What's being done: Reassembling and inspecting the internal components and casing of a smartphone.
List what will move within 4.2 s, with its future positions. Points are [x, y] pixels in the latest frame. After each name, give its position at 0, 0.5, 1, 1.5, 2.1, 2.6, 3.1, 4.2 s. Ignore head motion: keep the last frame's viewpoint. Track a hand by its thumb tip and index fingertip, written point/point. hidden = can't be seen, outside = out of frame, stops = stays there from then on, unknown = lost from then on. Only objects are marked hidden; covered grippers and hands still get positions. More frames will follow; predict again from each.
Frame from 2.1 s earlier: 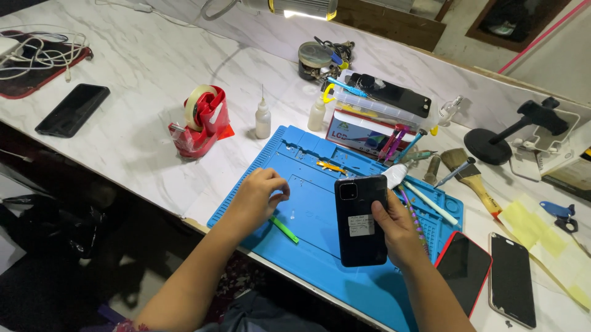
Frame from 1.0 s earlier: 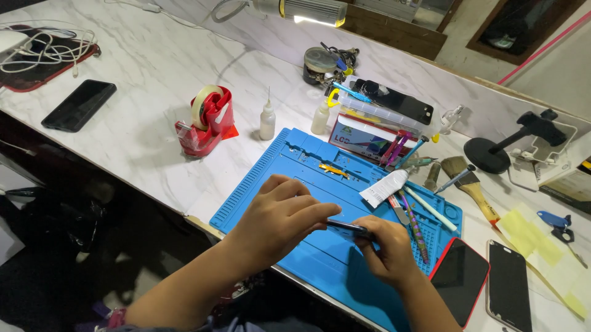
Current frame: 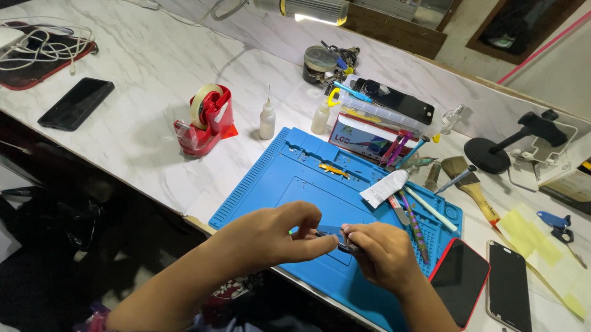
black smartphone with white label: [336, 242] [337, 240] [340, 235] [344, 243] [358, 235] [363, 234] [361, 235] [340, 242]
left hand: [327, 252]/[311, 232] [303, 247]/[336, 241] [302, 245]/[332, 238] [302, 234]/[323, 226] [313, 242]/[310, 214] [313, 242]/[306, 227] [312, 236]/[305, 235] [311, 239]/[301, 225]
right hand: [347, 246]/[349, 237] [345, 248]/[346, 238] [347, 239]/[345, 234] [349, 235]/[343, 227] [365, 222]/[358, 216] [371, 224]/[363, 214] [370, 226]/[361, 217] [356, 252]/[357, 241]

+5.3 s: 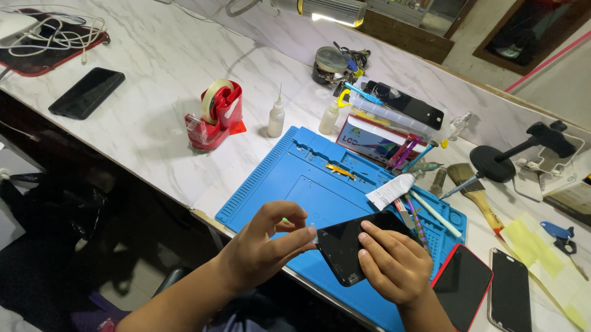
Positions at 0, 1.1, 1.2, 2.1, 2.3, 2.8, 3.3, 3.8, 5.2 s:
black smartphone with white label: [356, 247] [350, 246] [350, 245] [369, 223] [370, 222] [371, 221] [367, 218] [366, 221] [363, 224]
left hand: [312, 242]/[311, 233] [316, 236]/[314, 234] [311, 231]/[314, 235] [314, 218]/[322, 217] [313, 221]/[313, 218] [305, 219]/[283, 208] [296, 197]/[288, 201] [282, 186]/[278, 185] [189, 138]/[192, 145]
right hand: [357, 250]/[358, 255] [360, 252]/[361, 245] [360, 251]/[362, 245] [377, 233]/[383, 224] [378, 231]/[385, 221] [379, 228]/[386, 219] [376, 229]/[383, 218] [375, 230]/[381, 219] [373, 229]/[377, 217]

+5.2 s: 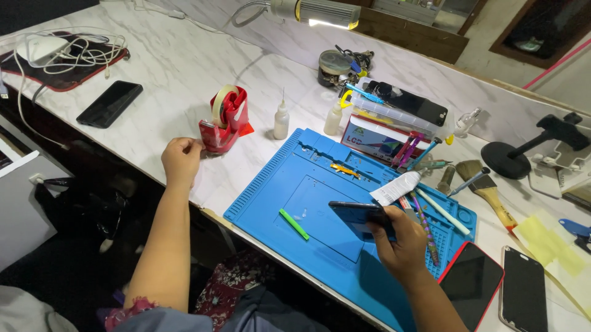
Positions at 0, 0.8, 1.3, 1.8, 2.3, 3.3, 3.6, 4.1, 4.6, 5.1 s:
black smartphone with white label: [363, 219] [362, 228] [371, 225] [367, 226] [368, 223] [346, 262] [359, 249] [355, 242] [357, 236] [358, 235]
left hand: [198, 141]/[202, 148] [328, 211]/[322, 208] [339, 205]/[333, 221] [344, 193]/[334, 205] [344, 194]/[336, 201] [316, 253]/[329, 235] [336, 209]/[343, 214] [337, 204]/[319, 213] [218, 120]/[209, 122] [217, 122]/[223, 124]
right hand: [373, 224]/[377, 213] [370, 220]/[368, 210] [380, 200]/[375, 204] [371, 204]/[368, 209] [379, 213]/[377, 213] [350, 237]/[340, 240] [366, 218]/[354, 221] [360, 215]/[355, 219] [363, 212]/[358, 214] [365, 212]/[360, 213]

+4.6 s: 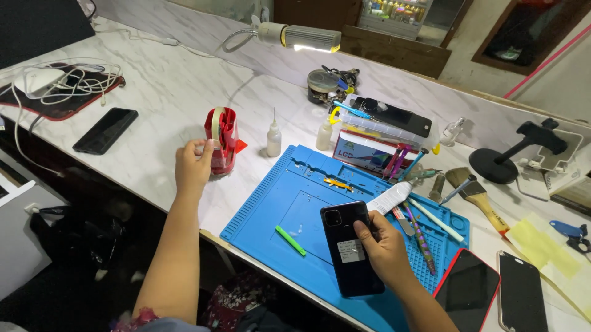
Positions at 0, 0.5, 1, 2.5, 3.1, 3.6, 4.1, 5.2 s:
black smartphone with white label: [352, 249] [353, 248] [355, 247] [365, 241] [359, 242] [360, 252] [345, 272] [376, 232]
left hand: [211, 142]/[203, 144] [211, 144]/[216, 145] [206, 153]/[210, 151] [336, 234]/[330, 239] [345, 242]/[330, 244] [348, 256]/[335, 255] [345, 279]/[337, 259] [217, 146]/[214, 148]
right hand: [357, 225]/[352, 228] [358, 225]/[354, 226] [359, 224]/[355, 224] [387, 204]/[373, 216] [382, 210]/[367, 222] [373, 215]/[360, 225] [347, 235]/[334, 233] [393, 209]/[388, 201]

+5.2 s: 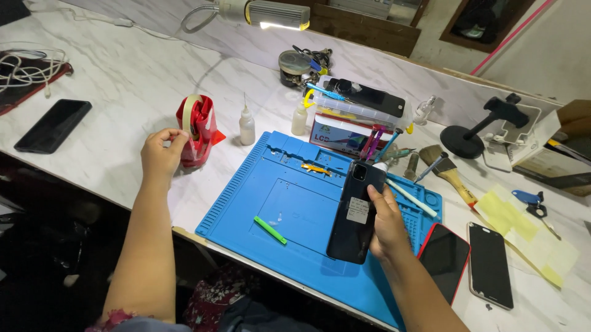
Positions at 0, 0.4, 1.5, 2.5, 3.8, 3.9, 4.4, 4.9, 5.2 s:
black smartphone with white label: [356, 212] [357, 210] [358, 208] [356, 212] [339, 229] [346, 221] [353, 232] [349, 215] [344, 218]
left hand: [187, 134]/[183, 136] [184, 130]/[185, 133] [228, 187]/[230, 198] [331, 251]/[318, 249] [320, 249]/[327, 251] [322, 238]/[330, 234] [359, 287]/[350, 233] [340, 262]/[345, 217] [198, 160]/[184, 139]
right hand: [372, 188]/[366, 181] [372, 187]/[368, 178] [372, 188]/[370, 180] [369, 191]/[367, 184] [350, 202]/[346, 199] [362, 199]/[357, 192] [359, 196]/[337, 190] [376, 193]/[322, 191] [373, 193]/[322, 184]

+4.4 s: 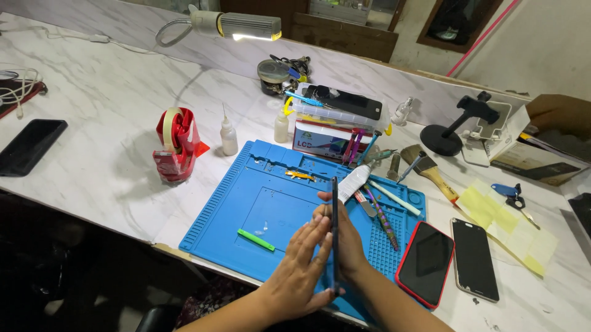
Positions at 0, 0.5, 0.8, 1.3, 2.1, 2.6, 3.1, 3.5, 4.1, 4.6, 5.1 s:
black smartphone with white label: [335, 235] [330, 218] [325, 222] [326, 221] [325, 222] [326, 220] [328, 220] [331, 203] [332, 208] [333, 210] [338, 210]
left hand: [344, 290]/[332, 236] [324, 267]/[327, 221] [178, 172]/[162, 152] [168, 145]/[168, 156] [154, 151]/[153, 153] [151, 163]/[153, 167] [252, 153]/[268, 158] [334, 189]/[340, 151] [343, 213]/[364, 190] [341, 217]/[359, 169] [330, 194]/[349, 188]
right hand: [340, 199]/[319, 194] [354, 195]/[303, 196] [351, 195]/[303, 189] [352, 196]/[309, 186] [351, 196]/[305, 188] [348, 193]/[307, 187] [350, 199]/[306, 193] [345, 197]/[347, 179] [372, 184]/[367, 172] [393, 191]/[387, 197] [393, 199]/[346, 187]

